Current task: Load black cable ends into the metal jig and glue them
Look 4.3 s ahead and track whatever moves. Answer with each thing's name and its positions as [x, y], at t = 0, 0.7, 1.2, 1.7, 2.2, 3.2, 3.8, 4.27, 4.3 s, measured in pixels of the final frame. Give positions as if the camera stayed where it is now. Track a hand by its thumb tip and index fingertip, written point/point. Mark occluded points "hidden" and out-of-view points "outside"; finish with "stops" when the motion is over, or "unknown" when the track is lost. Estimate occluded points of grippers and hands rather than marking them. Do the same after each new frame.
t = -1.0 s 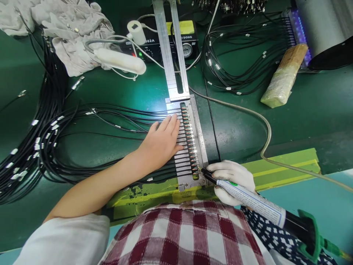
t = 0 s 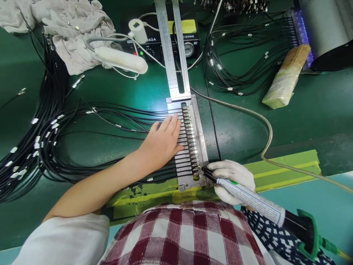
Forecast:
glue syringe with green cap: [262, 206] [264, 214] [266, 214] [264, 213] [264, 213] [273, 221] [265, 221] stops
right hand: [215, 184]/[213, 177] [216, 189]/[215, 183] [218, 191]/[215, 185] [217, 190]/[215, 183] [217, 189]/[214, 183] [223, 193]/[219, 189] [217, 196]/[215, 190] stops

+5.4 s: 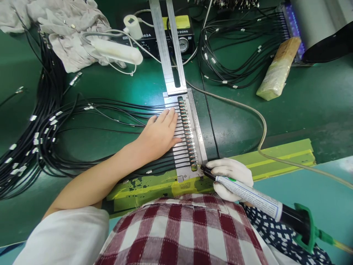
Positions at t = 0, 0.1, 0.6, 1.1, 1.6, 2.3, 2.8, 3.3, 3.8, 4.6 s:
glue syringe with green cap: [259, 200] [259, 201] [260, 203] [260, 203] [259, 201] [257, 197] [257, 196] [256, 195] [258, 196] outside
left hand: [179, 137]/[177, 114] [179, 137]/[177, 114] [178, 136]/[177, 114] [178, 137]/[177, 114] [179, 137]/[177, 114] [179, 137]/[178, 114] [179, 137]/[178, 114] [179, 137]/[177, 115] [179, 137]/[178, 115] [256, 103]/[251, 94]
right hand: [214, 182]/[211, 176] [214, 182]/[211, 175] [215, 184]/[212, 178] [215, 184]/[212, 177] [214, 182]/[211, 175] [214, 179]/[212, 172] [213, 178]/[211, 170] [212, 178]/[211, 170] [212, 178]/[211, 171] outside

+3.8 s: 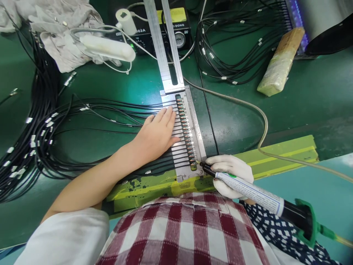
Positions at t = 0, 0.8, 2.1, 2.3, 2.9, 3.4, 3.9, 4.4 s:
glue syringe with green cap: [259, 197] [343, 138] [297, 90] [280, 97] [249, 97] [247, 90] hidden hidden
tape-wrapped brown sleeve: [281, 62] [281, 62] [189, 131] [185, 137] [184, 139] [201, 138] [226, 85] [248, 41]
hinged metal jig: [184, 132] [184, 132] [184, 132] [184, 132] [184, 132] [184, 132] [184, 132] [186, 112]
left hand: [178, 136]/[176, 113] [257, 100]/[252, 90] [166, 156]/[179, 130] [165, 162]/[174, 134] [167, 166]/[171, 136] [186, 170]/[192, 133] [175, 136]/[173, 113] [175, 131]/[167, 111]
right hand: [212, 178]/[211, 171] outside [308, 97]/[270, 75] [284, 106]/[245, 91] outside/[251, 59] [278, 92]/[228, 89] unknown

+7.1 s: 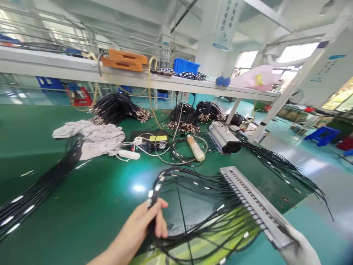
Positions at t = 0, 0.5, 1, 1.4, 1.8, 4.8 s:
hinged metal jig: [254, 204] [267, 170] [240, 160] stops
bundle of black cables: [160, 213] [214, 185] [210, 175] stops
silver UV curing lamp: [224, 138] [224, 138] [224, 138] [225, 133] [258, 154] [248, 154]
bundle of black cables: [181, 150] [181, 150] [181, 150] [181, 150] [181, 150] outside
left hand: [161, 200]/[167, 206] [199, 191]/[195, 194] [168, 172]/[162, 178] [166, 171]/[162, 177] [165, 172]/[160, 177] [97, 219]/[105, 224]
right hand: [282, 224]/[275, 213] [289, 172]/[289, 172] [239, 134]/[245, 133] [231, 127]/[233, 127] [260, 142]/[265, 142] unknown

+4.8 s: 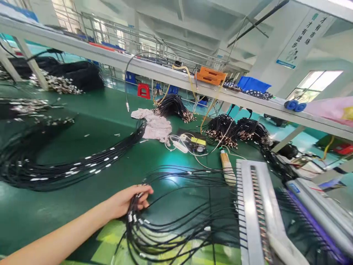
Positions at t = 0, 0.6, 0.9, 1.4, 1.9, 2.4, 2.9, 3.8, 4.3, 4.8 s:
hinged metal jig: hidden [195, 202] [193, 204] [194, 193] [190, 206] [191, 196] [193, 208] stops
bundle of black cables: [143, 221] [105, 198] [114, 170] [125, 164] [120, 166] [118, 166] [98, 200] [100, 190] [104, 191] [109, 187]
left hand: [152, 186]/[153, 193] [147, 172]/[148, 161] [175, 182]/[173, 170] [176, 183]/[172, 176] [177, 181]/[172, 175] [178, 181]/[174, 175] [148, 178]/[149, 173] [146, 186]/[146, 178] [154, 224]/[148, 221] [165, 210]/[150, 222]

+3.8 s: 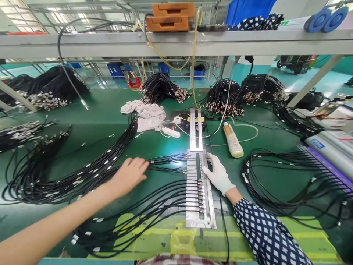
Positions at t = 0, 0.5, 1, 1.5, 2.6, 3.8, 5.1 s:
bundle of black cables: [102, 195] [96, 200] [96, 197] [99, 191] [109, 192] [118, 189] [118, 189]
left hand: [148, 180]/[148, 172] [160, 215]/[155, 212] [166, 202]/[155, 214] [162, 190]/[152, 202] [183, 201]/[183, 206] [185, 214]/[197, 206] [185, 192]/[184, 193]
right hand: [204, 167]/[206, 154] [204, 166]/[204, 156] [204, 166]/[204, 157] [203, 167]/[204, 157] [195, 185]/[200, 200] [197, 190]/[200, 204] [203, 172]/[209, 185]

